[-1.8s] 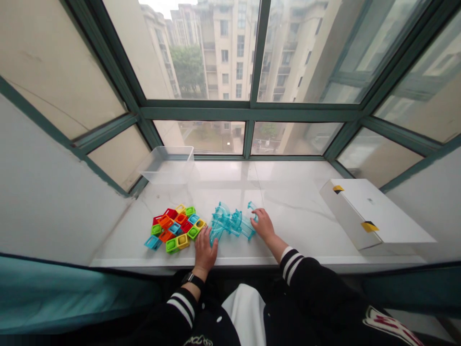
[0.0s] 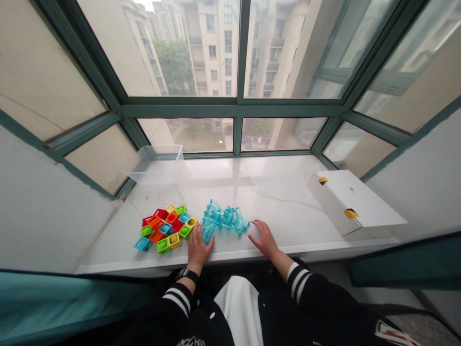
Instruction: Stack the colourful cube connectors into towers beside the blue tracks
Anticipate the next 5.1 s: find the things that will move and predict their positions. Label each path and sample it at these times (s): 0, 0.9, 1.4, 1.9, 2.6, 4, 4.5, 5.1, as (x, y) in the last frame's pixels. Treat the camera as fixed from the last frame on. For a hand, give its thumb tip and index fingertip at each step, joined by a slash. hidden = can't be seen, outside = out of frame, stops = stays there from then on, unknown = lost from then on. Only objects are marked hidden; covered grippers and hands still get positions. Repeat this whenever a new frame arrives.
pile of translucent blue tracks: (224, 220) (232, 219) stops
wavy blue track piece: hidden hidden hidden hidden hidden (233, 217) (237, 221) (241, 224)
left hand: (211, 236)/(202, 224) (223, 235)/(216, 223) (222, 234)/(217, 223) (222, 233)/(215, 221) (221, 229)/(217, 219) (218, 218)/(218, 212) (220, 222)/(220, 215) (225, 222)/(224, 223)
right hand: (251, 234)/(251, 222) (247, 233)/(247, 223) (248, 232)/(247, 224) (242, 232)/(243, 219) (241, 229)/(241, 219) (246, 230)/(245, 218) (249, 234)/(248, 223) (252, 233)/(252, 219)

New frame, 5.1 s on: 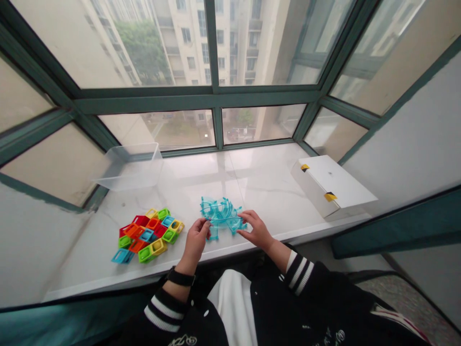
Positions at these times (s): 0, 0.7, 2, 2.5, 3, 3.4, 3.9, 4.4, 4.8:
wavy blue track piece: (225, 222) (264, 196) (281, 191) stops
left hand: (210, 221)/(210, 222) (192, 233)/(192, 228) (193, 234)/(195, 232) (195, 234)/(194, 230) (207, 228)/(206, 221) (217, 227)/(217, 217) (218, 224)/(216, 214) (213, 218)/(217, 216) (220, 219)/(220, 217)
right hand: (239, 228)/(238, 215) (268, 207)/(272, 203) (283, 199)/(292, 196) (252, 210)/(251, 207) (231, 217)/(226, 214) (233, 216)/(228, 216) (232, 213)/(230, 214) (223, 224)/(222, 219) (225, 225)/(225, 222)

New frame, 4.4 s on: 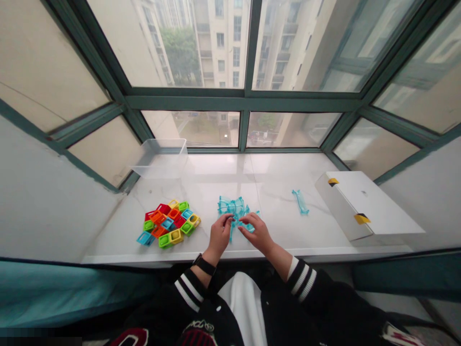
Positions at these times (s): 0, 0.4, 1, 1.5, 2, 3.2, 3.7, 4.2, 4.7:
curved blue track piece: (240, 222) (245, 226) (270, 201) (283, 199) stops
curved blue track piece: hidden hidden hidden hidden hidden hidden (229, 221) (231, 225) (240, 225)
left hand: (231, 218)/(234, 217) (237, 220)/(237, 219) (229, 224)/(230, 219) (206, 230)/(205, 226) (209, 229)/(208, 227) (223, 219)/(224, 213) (223, 217)/(225, 215) (223, 226)/(222, 224) (238, 228)/(236, 227)
right hand: (240, 226)/(239, 222) (242, 228)/(242, 225) (273, 217)/(272, 216) (285, 209)/(285, 208) (284, 210)/(283, 208) (256, 227)/(251, 223) (260, 229)/(256, 226) (243, 235)/(240, 225) (247, 229)/(243, 229)

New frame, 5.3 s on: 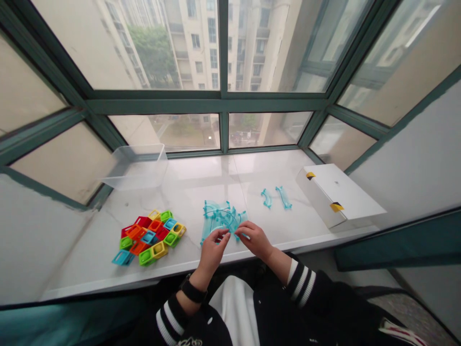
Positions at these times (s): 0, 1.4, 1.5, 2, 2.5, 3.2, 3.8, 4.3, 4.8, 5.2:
curved blue track piece: (232, 231) (269, 195) stops
curved blue track piece: hidden (212, 230) (212, 230) (212, 230) (212, 230) (210, 231) (218, 235) (220, 236) (225, 233) (253, 204)
left hand: (229, 233)/(229, 232) (194, 241)/(192, 238) (194, 241)/(192, 238) (195, 241)/(193, 239) (197, 241)/(195, 239) (209, 238)/(204, 232) (215, 242)/(214, 229) (214, 241)/(211, 223) (217, 236)/(212, 225) (206, 235)/(199, 223)
right hand: (239, 233)/(234, 234) (272, 205)/(270, 204) (271, 206)/(269, 203) (271, 207)/(269, 204) (268, 213)/(267, 206) (243, 233)/(238, 230) (237, 227)/(232, 222) (238, 236)/(233, 234) (238, 242)/(237, 242) (262, 219)/(261, 220)

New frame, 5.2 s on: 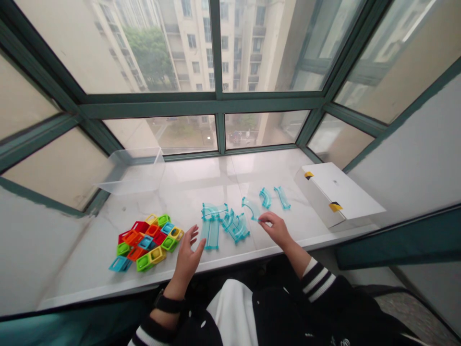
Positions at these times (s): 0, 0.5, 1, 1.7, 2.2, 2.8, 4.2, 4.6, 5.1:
curved blue track piece: (251, 207) (270, 192) stops
straight blue track piece: (205, 235) (205, 235) (205, 235) (205, 235) (205, 235) (205, 235) (194, 237) (191, 240) (192, 241)
left hand: (204, 240)/(197, 227) (196, 256)/(190, 243) (198, 259)/(192, 245) (198, 261)/(192, 247) (197, 261)/(192, 247) (200, 254)/(193, 244) (192, 245)/(194, 245) (191, 249)/(192, 249) (192, 251)/(193, 252)
right hand: (260, 222)/(259, 222) (274, 203)/(273, 203) (272, 205)/(270, 204) (271, 206)/(269, 201) (271, 206)/(268, 202) (259, 231)/(257, 225) (233, 243)/(230, 232) (229, 244)/(227, 231) (205, 257)/(199, 249)

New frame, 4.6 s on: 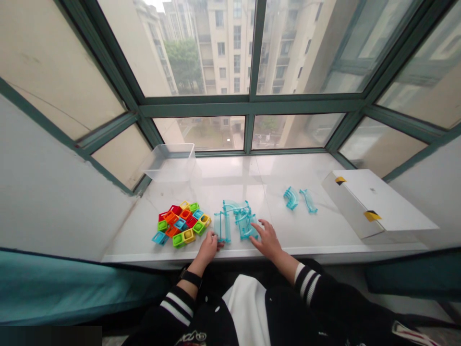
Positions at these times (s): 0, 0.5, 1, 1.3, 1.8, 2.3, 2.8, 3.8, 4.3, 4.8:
straight blue track piece: (218, 227) (218, 228) (217, 228) (218, 219) (260, 205) (272, 200) stops
left hand: (216, 236)/(217, 236) (217, 237)/(218, 238) (218, 234)/(217, 237) (221, 230)/(218, 229) (262, 220)/(259, 216) (276, 221)/(268, 209) (277, 216)/(264, 206) (275, 218)/(264, 207) (278, 217)/(266, 206) (232, 204)/(229, 199)
right hand: (252, 237)/(250, 225) (228, 245)/(223, 236) (231, 244)/(225, 234) (243, 238)/(237, 227) (267, 224)/(262, 220) (275, 211)/(272, 208) (275, 215)/(273, 206) stops

